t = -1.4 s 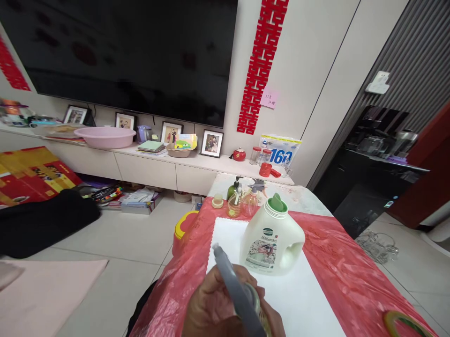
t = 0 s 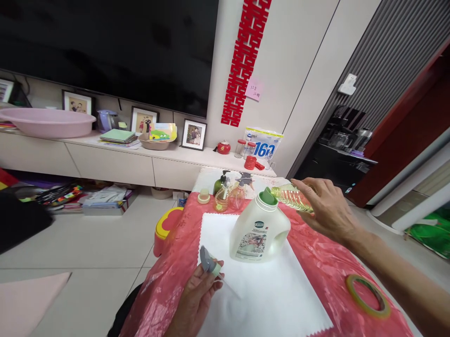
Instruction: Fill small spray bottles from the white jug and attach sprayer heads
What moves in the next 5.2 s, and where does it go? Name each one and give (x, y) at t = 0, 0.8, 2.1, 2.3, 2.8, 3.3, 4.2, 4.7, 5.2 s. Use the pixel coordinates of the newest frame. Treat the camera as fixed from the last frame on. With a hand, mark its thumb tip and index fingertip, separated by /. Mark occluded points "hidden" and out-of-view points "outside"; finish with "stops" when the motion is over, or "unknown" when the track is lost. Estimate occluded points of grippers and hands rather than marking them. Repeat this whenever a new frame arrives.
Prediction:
ribbed yellow clear spray bottle: (294, 198) (295, 195) (296, 180) (297, 178) (308, 199) (280, 305) (252, 310) (233, 306) (233, 307)
grey trigger sprayer head: (209, 263) (209, 264) (209, 264) (209, 264) (207, 262) (205, 253) (222, 270) (233, 270) (245, 277)
left hand: (214, 270)/(215, 261) (214, 270)/(217, 262) (215, 269)/(216, 261) (214, 270)/(216, 261) (215, 270)/(214, 260) (208, 255)/(206, 252) (233, 287)/(230, 268) (237, 292)/(238, 274) (246, 299)/(250, 277)
right hand: (302, 203)/(293, 183) (310, 198)/(290, 180) (304, 182)/(281, 178) (301, 181)/(280, 178) (309, 211)/(305, 183) (285, 317)/(280, 280) (248, 327)/(256, 279) (228, 318)/(237, 273) (246, 295)/(243, 277)

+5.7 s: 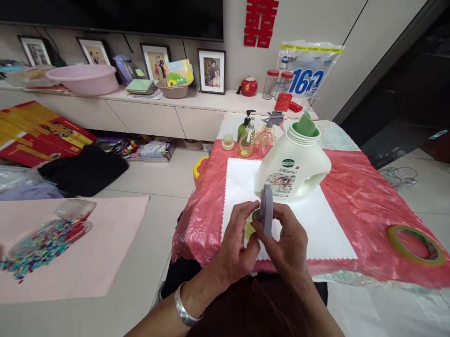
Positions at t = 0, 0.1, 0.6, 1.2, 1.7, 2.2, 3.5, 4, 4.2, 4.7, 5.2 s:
left hand: (261, 235)/(261, 204) (259, 234)/(257, 207) (265, 226)/(256, 208) (258, 220)/(258, 209) (258, 219)/(255, 208) (254, 214)/(255, 208) stops
right hand: (257, 219)/(262, 210) (256, 218)/(261, 211) (252, 221)/(258, 212) (262, 218)/(255, 203) (255, 222)/(259, 206) (256, 220)/(257, 208) (256, 219)/(256, 205) (259, 222)/(257, 210) (253, 222)/(259, 212) (257, 222)/(259, 204) (258, 224)/(259, 209)

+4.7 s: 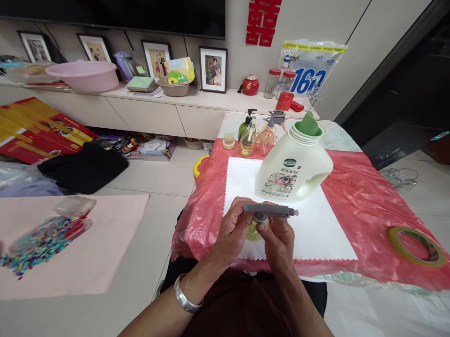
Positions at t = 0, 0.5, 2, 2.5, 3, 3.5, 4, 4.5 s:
ribbed yellow clear spray bottle: (254, 230) (254, 232) (248, 230) (225, 184) (243, 160) stops
grey trigger sprayer head: (268, 211) (267, 212) (266, 218) (225, 162) (248, 142) stops
left hand: (253, 211)/(261, 208) (254, 212)/(265, 209) (260, 240)/(263, 206) (234, 194)/(223, 171) (247, 170)/(242, 150) (248, 173)/(238, 153) (245, 174)/(234, 158) (244, 174)/(236, 159)
right hand: (257, 222)/(259, 204) (259, 223)/(259, 209) (258, 222)/(258, 208) (277, 220)/(278, 213) (274, 220)/(275, 214) unknown

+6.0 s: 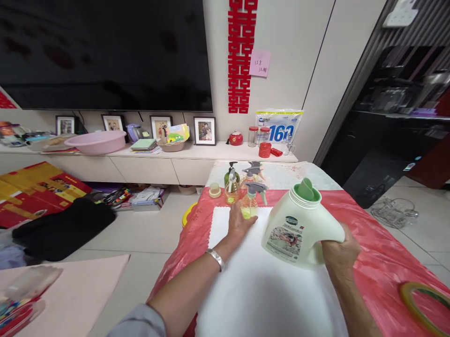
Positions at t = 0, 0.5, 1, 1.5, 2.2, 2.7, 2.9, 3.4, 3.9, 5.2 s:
left hand: (255, 217)/(243, 200) (253, 215)/(240, 199) (253, 214)/(241, 199) (252, 214)/(237, 200) (233, 247)/(228, 230) (224, 291)/(224, 264) (220, 290)/(222, 266) (220, 296)/(224, 274) (215, 303)/(216, 308) (207, 309)/outside
right hand: (326, 233)/(326, 222) (326, 234)/(327, 223) (326, 233)/(327, 224) (326, 235)/(328, 223) (326, 234)/(328, 226) (319, 236)/(324, 236) (326, 259)/(335, 248) (259, 295)/(262, 280) (254, 318)/outside (252, 322)/outside

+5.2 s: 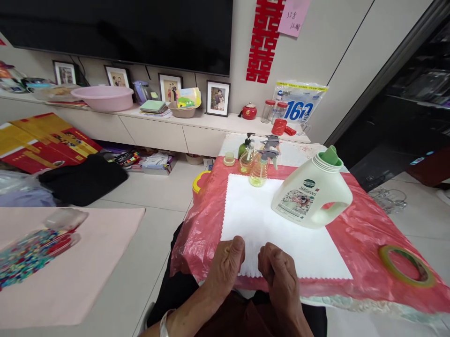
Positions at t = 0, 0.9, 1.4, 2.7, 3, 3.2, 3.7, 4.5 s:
ribbed yellow clear spray bottle: (258, 173) (258, 173) (258, 173) (261, 196) (250, 234) (252, 234) (248, 237) hidden
grey trigger sprayer head: (269, 155) (269, 155) (269, 155) (267, 174) (259, 217) (261, 221) (258, 221) (251, 220)
left hand: (241, 234)/(236, 266) (245, 234)/(238, 263) (244, 223)/(241, 247) (266, 182)/(265, 181) (259, 224)/(257, 221) (259, 234)/(256, 226) (260, 240)/(251, 219) unknown
right hand: (274, 246)/(271, 276) (268, 241)/(266, 270) (280, 238)/(275, 260) unknown

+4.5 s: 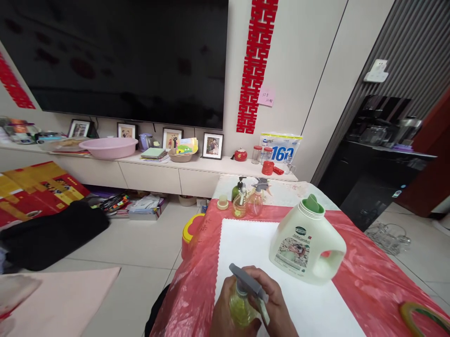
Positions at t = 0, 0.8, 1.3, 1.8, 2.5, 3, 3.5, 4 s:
ribbed yellow clear spray bottle: hidden (243, 301) (245, 302) (244, 303) (246, 303) (245, 303) (245, 300) (240, 276)
grey trigger sprayer head: (247, 283) (248, 272) (248, 273) (248, 276) (265, 209) (235, 242) stops
right hand: (248, 296)/(239, 281) (240, 298)/(241, 271) (248, 287)/(242, 270) (242, 298)/(242, 277) (259, 222)/(262, 217) (237, 244)/(242, 240) (321, 256)/(324, 247) (330, 251)/(332, 243)

